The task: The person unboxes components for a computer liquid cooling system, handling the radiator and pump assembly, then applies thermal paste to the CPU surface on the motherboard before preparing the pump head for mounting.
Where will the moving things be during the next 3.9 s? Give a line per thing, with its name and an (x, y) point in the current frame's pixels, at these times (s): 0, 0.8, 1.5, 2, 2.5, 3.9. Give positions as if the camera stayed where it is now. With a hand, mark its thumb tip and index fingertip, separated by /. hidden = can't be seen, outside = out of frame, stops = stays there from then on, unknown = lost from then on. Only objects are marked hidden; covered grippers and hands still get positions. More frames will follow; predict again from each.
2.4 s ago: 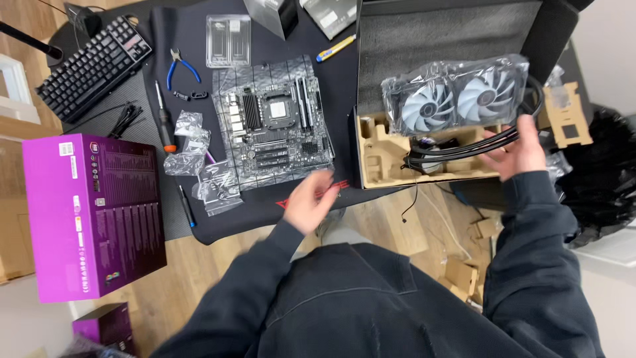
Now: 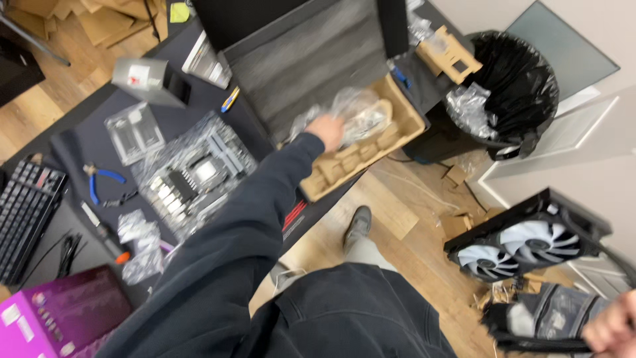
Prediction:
liquid cooler radiator with two fans, hoses and pump: (517, 244) (473, 208) (475, 211) (465, 220) (471, 225) (468, 205)
grey foam sheet: (308, 65) (308, 65) (301, 56) (337, 111) (344, 121) (343, 125)
left hand: (339, 139)/(340, 132) (350, 133)/(338, 122) (328, 113)/(330, 85) (333, 157)/(343, 137) (353, 151)/(339, 121) (361, 147)/(339, 118)
right hand: (624, 289)/(617, 329) (535, 229)/(538, 246) (522, 234)/(530, 251) (519, 244)/(519, 257) (518, 247)/(518, 258) (519, 225)/(528, 241)

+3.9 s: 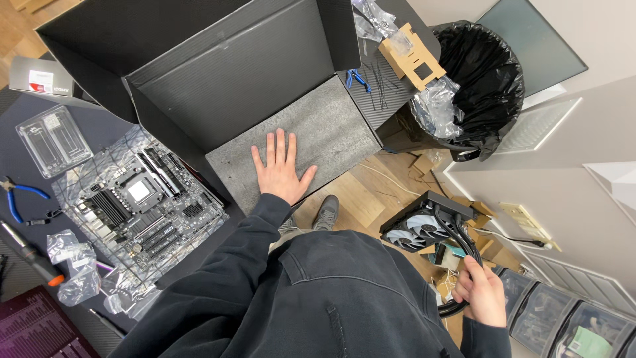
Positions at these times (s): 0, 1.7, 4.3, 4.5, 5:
liquid cooler radiator with two fans, hoses and pump: (422, 227) hidden hidden (245, 324) outside
small crumpled clear plastic bag: (79, 286) (79, 286) (116, 302) (117, 310) (114, 323)
clear accessory packet with printed card: (124, 290) (124, 290) (133, 295) (137, 302) (107, 308)
left hand: (315, 166)/(291, 134) (132, 328)/(114, 323) (127, 303)/(126, 300) (131, 305)/(129, 313) (119, 320)/(126, 311)

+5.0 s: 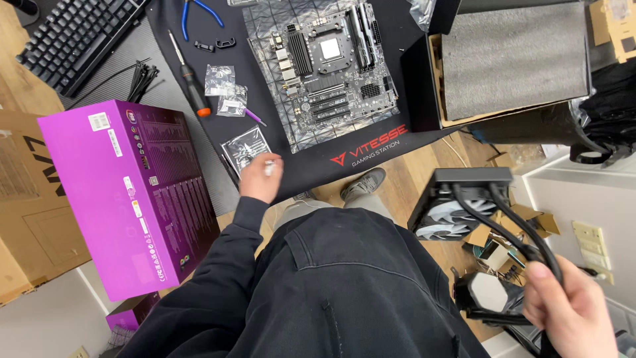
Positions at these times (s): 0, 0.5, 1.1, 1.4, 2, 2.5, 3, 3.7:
liquid cooler radiator with two fans, hoses and pump: (455, 209) (352, 184) (331, 166) (334, 156) (345, 148) (352, 140) (350, 118) (350, 116)
small crumpled clear plastic bag: (270, 167) (315, 214) (295, 212) (293, 198) (303, 191) hidden hidden (265, 199)
motherboard on antistatic bag: (330, 70) (330, 70) (330, 70) (330, 70) (330, 70) (330, 70) (327, 49) (321, 40)
left hand: (276, 165)/(281, 161) (337, 218)/(328, 203) (306, 207)/(304, 209) (306, 189)/(303, 202) (309, 182)/(303, 198) (321, 176)/(321, 198) (320, 155)/(323, 175) (256, 186)/(265, 157)
right hand: (532, 266)/(531, 283) (374, 240)/(403, 239) (292, 212)/(312, 205) (287, 195)/(305, 187) (298, 177)/(312, 168) (303, 164)/(305, 153) (298, 141)/(300, 129) (276, 186)/(271, 167)

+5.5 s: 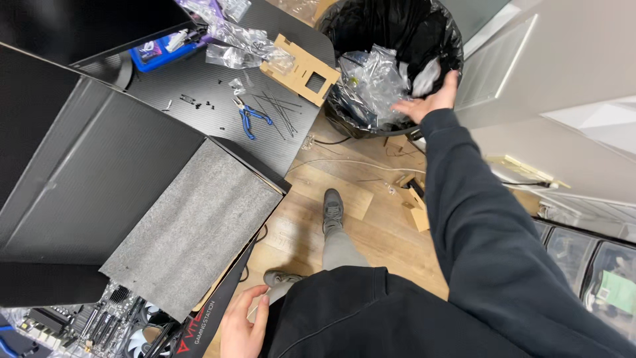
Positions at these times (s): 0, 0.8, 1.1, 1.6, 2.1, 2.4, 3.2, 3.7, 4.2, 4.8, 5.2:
left hand: (264, 297)/(266, 288) outside outside outside outside outside outside outside outside outside outside
right hand: (450, 71)/(428, 92) (327, 249)/(329, 250) (276, 285)/(278, 282) (193, 329)/(195, 324) (217, 307)/(220, 300) (216, 305)/(220, 296) (191, 357)/(193, 350) outside outside (99, 308)/(95, 310) (111, 336)/(113, 335)

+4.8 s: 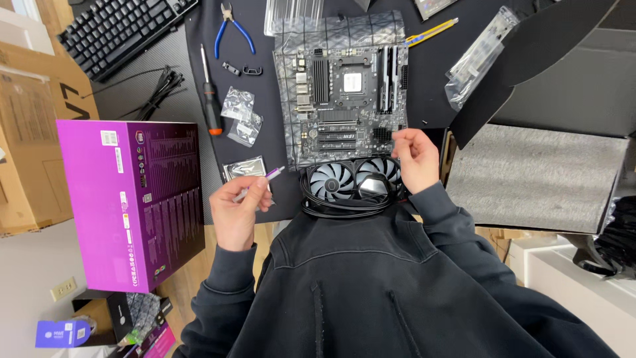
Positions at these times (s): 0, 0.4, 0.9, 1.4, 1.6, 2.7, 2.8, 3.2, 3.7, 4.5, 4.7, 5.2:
liquid cooler radiator with two fans, hoses and pump: (354, 182) (354, 182) (352, 182) (355, 181) (354, 189) (633, 5) outside outside (441, 256) (331, 249) (334, 231) (341, 201)
purple thermal paste syringe: (266, 178) (270, 182) (258, 200) (270, 174) (278, 174) stops
left hand: (265, 178)/(266, 182) (270, 179)/(270, 182) (256, 198)/(258, 202) (269, 182)/(263, 170) (284, 202)/(285, 200) unknown
right hand: (400, 140)/(394, 137) (380, 167)/(376, 166) (352, 221)/(359, 192) (354, 218)/(353, 197) (350, 232)/(344, 217) outside outside outside outside (427, 321)/(428, 315) (408, 281)/(404, 278) (404, 213)/(397, 221)

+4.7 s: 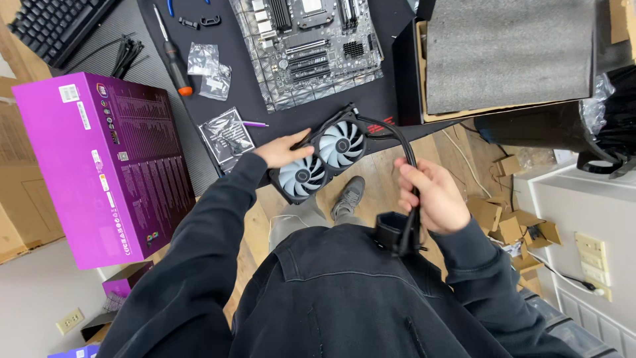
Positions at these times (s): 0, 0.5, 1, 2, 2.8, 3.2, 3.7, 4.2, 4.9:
liquid cooler radiator with two fans, hoses and pump: (321, 159) (322, 132) (332, 128) (344, 121) stops
purple thermal paste syringe: (254, 124) (254, 124) (254, 124) (254, 124) (254, 124) (254, 124) (254, 124) (254, 124) (260, 106)
left hand: (313, 149)/(308, 131) (309, 119)/(309, 115) (291, 165)/(285, 148) (300, 268)/(296, 261) (343, 264)/(341, 261) unknown
right hand: (402, 166)/(397, 167) (380, 96)/(376, 107) (330, 99)/(332, 108) (400, 196)/(398, 196) (328, 164)/(326, 159) (307, 136)/(313, 133) (365, 237)/(368, 235) (446, 195)/(449, 204) (433, 122)/(427, 120)

